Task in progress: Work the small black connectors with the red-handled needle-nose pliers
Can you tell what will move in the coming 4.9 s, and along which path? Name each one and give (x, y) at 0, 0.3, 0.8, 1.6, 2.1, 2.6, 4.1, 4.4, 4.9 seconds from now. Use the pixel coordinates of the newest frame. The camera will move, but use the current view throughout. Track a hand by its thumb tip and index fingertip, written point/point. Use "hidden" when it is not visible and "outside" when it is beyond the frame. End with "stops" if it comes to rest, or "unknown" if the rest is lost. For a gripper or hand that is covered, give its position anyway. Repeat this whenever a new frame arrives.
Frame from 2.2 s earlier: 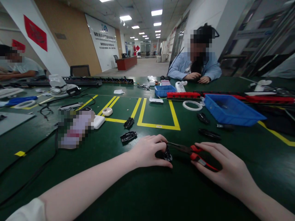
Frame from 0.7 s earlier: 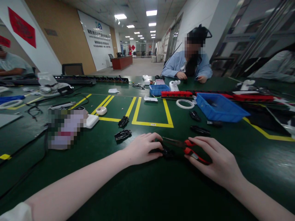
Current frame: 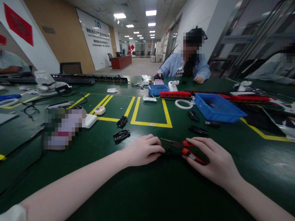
small black connector: (164, 153) (164, 154) (164, 154) (163, 153) (162, 152) (161, 150) stops
left hand: (159, 154)/(164, 152) (159, 155)/(163, 154) (158, 155)/(162, 155) (159, 156)/(162, 153) (159, 155)/(159, 152) stops
right hand: (188, 153)/(186, 140) (190, 153)/(188, 141) (190, 156)/(186, 143) (189, 155)/(187, 142) (189, 155)/(187, 141) (188, 156)/(185, 143) (186, 158)/(183, 146) stops

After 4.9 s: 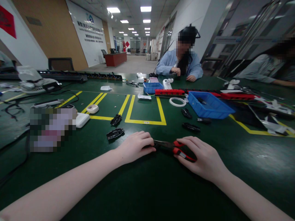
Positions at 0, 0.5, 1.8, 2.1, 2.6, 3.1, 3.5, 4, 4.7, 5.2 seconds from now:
small black connector: (154, 145) (154, 145) (154, 145) (154, 145) (151, 140) (149, 141) (150, 143) stops
left hand: (154, 148)/(152, 147) (155, 151)/(152, 149) (154, 150)/(153, 149) (154, 149)/(153, 149) (148, 141)/(151, 141) (153, 147)/(153, 143) (154, 151)/(152, 145) (153, 151)/(156, 144) (153, 152)/(158, 141) (152, 149)/(151, 143)

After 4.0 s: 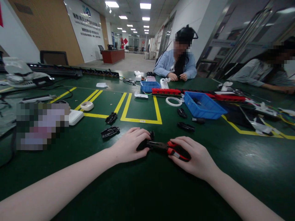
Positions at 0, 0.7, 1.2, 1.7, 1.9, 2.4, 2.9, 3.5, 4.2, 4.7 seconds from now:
left hand: (148, 149)/(151, 142) (148, 150)/(153, 140) (147, 148)/(146, 142) (147, 148)/(145, 143) (149, 149)/(147, 144) (149, 149)/(149, 141) (150, 149)/(149, 143) (149, 150)/(147, 147) (147, 149)/(148, 145) (146, 147)/(151, 136)

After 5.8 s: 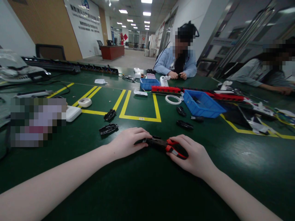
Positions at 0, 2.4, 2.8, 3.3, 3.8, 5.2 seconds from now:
right hand: (170, 151)/(169, 140) (177, 147)/(173, 134) (174, 149)/(172, 136) (174, 148)/(172, 135) (173, 150)/(171, 137) (171, 152)/(170, 142)

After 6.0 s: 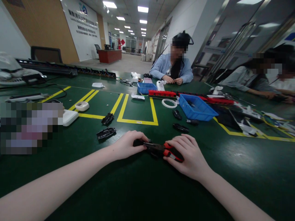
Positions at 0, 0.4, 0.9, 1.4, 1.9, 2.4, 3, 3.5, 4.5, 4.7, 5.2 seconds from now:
small black connector: (146, 146) (148, 147) (148, 148) (147, 150) (141, 150) (140, 142) (140, 142) (140, 142) stops
left hand: (146, 147)/(148, 144) (147, 146)/(149, 144) (145, 144)/(147, 144) (143, 141)/(146, 141) (142, 138)/(148, 141) (147, 149)/(148, 134) (146, 149)/(151, 131) (147, 148)/(153, 135) (143, 151)/(151, 129) (146, 151)/(151, 131) (147, 148)/(150, 132)
right hand: (166, 155)/(165, 144) (168, 154)/(166, 141) (168, 153)/(167, 141) (169, 152)/(168, 140) (169, 152)/(170, 139) (170, 151)/(170, 138) (169, 153)/(168, 140) stops

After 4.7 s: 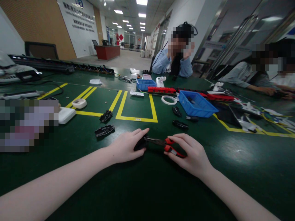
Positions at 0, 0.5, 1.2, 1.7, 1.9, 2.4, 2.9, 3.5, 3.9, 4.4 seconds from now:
left hand: (145, 149)/(150, 128) (147, 146)/(150, 129) (146, 145)/(147, 137) (147, 144)/(148, 138) (147, 144)/(147, 138) (147, 144)/(148, 139) stops
right hand: (168, 150)/(168, 138) (169, 150)/(168, 138) (169, 150)/(169, 138) (168, 149)/(168, 137) (168, 150)/(168, 138) (169, 149)/(168, 138) (169, 151)/(167, 141) (167, 152)/(166, 143) (169, 153)/(167, 145) (168, 153)/(168, 145)

